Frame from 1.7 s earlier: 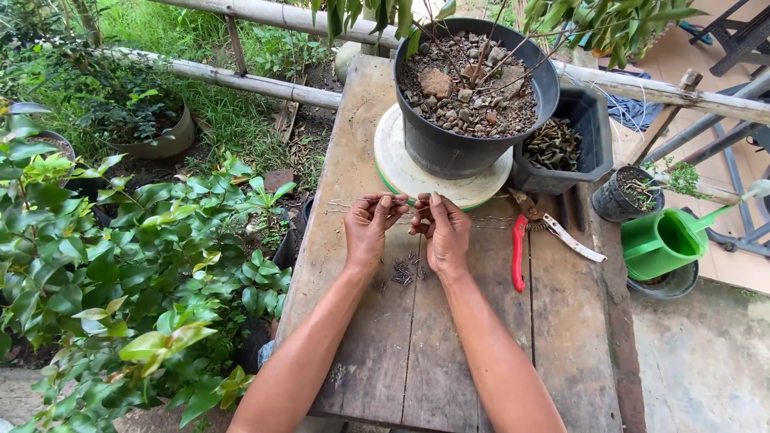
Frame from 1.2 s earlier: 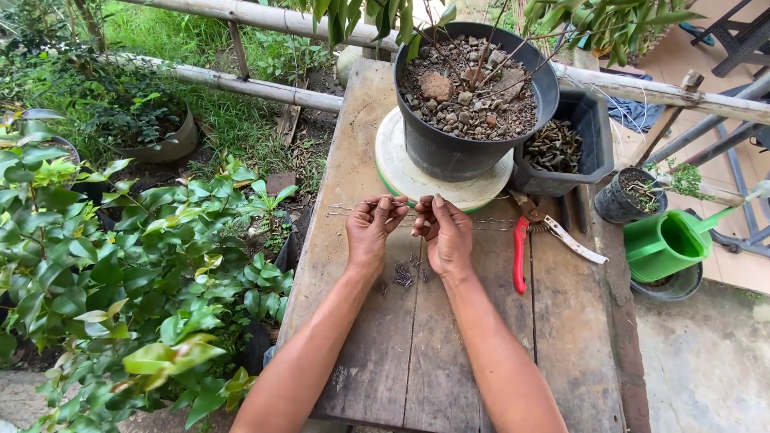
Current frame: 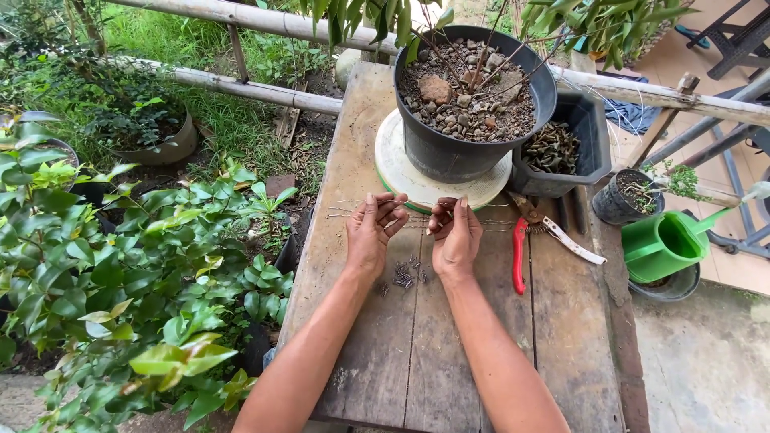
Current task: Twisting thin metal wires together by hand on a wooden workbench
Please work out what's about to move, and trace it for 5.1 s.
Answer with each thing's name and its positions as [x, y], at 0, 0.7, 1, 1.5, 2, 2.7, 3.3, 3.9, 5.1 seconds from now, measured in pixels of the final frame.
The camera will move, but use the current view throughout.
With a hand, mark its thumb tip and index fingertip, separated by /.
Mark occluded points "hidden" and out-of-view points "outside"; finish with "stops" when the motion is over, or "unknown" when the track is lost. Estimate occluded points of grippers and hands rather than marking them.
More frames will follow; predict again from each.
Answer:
left hand: [371, 195]/[391, 194] [385, 193]/[393, 190] [391, 201]/[397, 198] [411, 208]/[416, 204] [394, 203]/[406, 203] [389, 200]/[395, 203] [397, 203]/[402, 204] [402, 206]/[408, 206] [372, 197]/[388, 195]
right hand: [464, 198]/[441, 200] [454, 197]/[437, 198] [431, 201]/[422, 207] [421, 203]/[419, 212] [431, 203]/[426, 211] [456, 208]/[468, 191] [424, 204]/[423, 210] [419, 204]/[422, 211] [415, 206]/[415, 210]

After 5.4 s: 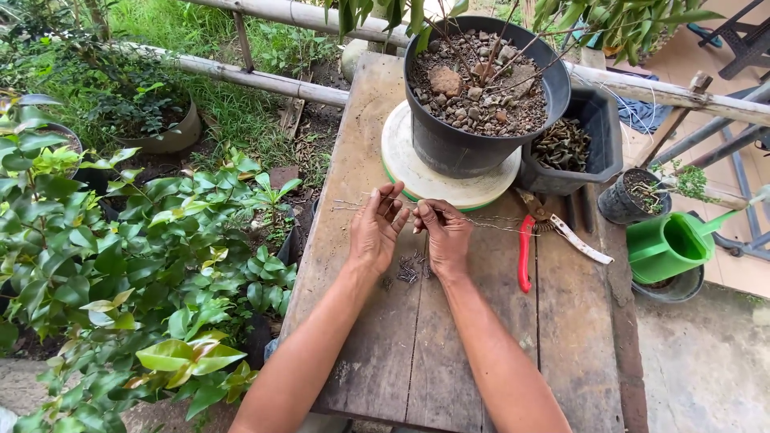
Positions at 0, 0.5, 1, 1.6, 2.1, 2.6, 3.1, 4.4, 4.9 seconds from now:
left hand: [375, 190]/[389, 185] [383, 191]/[396, 190] [384, 188]/[399, 190] [384, 189]/[399, 190] [400, 194]/[409, 195] [398, 197]/[405, 197] [401, 196]/[407, 195] [403, 195]/[412, 195] [392, 191]/[399, 189]

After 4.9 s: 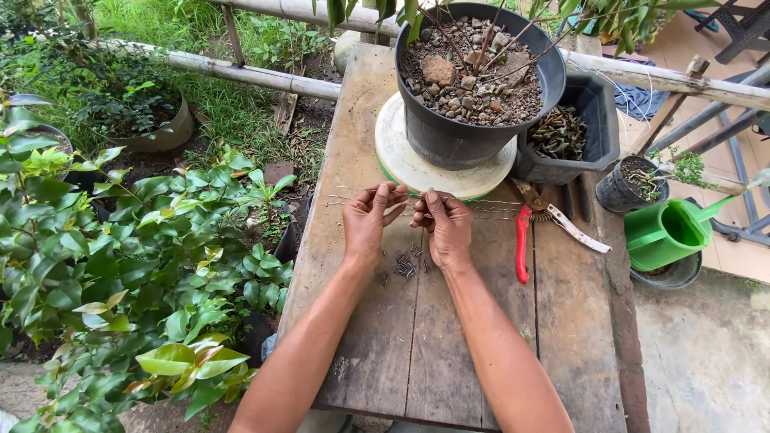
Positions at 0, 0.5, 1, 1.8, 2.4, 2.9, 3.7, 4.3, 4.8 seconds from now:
left hand: [387, 185]/[394, 183] [404, 194]/[405, 190] [385, 187]/[388, 182] [387, 187]/[389, 184] [386, 190]/[388, 186] [379, 186]/[380, 187] [379, 185]/[370, 189] [353, 181]/[351, 188] [356, 178]/[354, 187]
right hand: [429, 191]/[422, 197] [427, 192]/[425, 198] [445, 187]/[429, 192] [438, 189]/[438, 192] [448, 185]/[442, 191] [463, 183]/[450, 192] [462, 186]/[455, 193] [464, 186]/[453, 193] [469, 187]/[457, 194]

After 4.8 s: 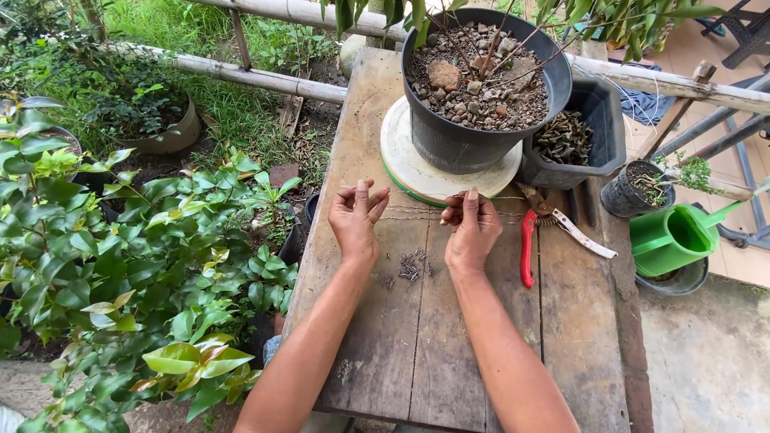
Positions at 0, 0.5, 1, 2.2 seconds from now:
left hand: [361, 182]/[359, 191] [427, 215]/[423, 198] [413, 205]/[411, 205] [413, 206]/[416, 194]
right hand: [473, 190]/[461, 198] [452, 194]/[441, 202] [474, 191]/[463, 193] [486, 194]/[470, 196]

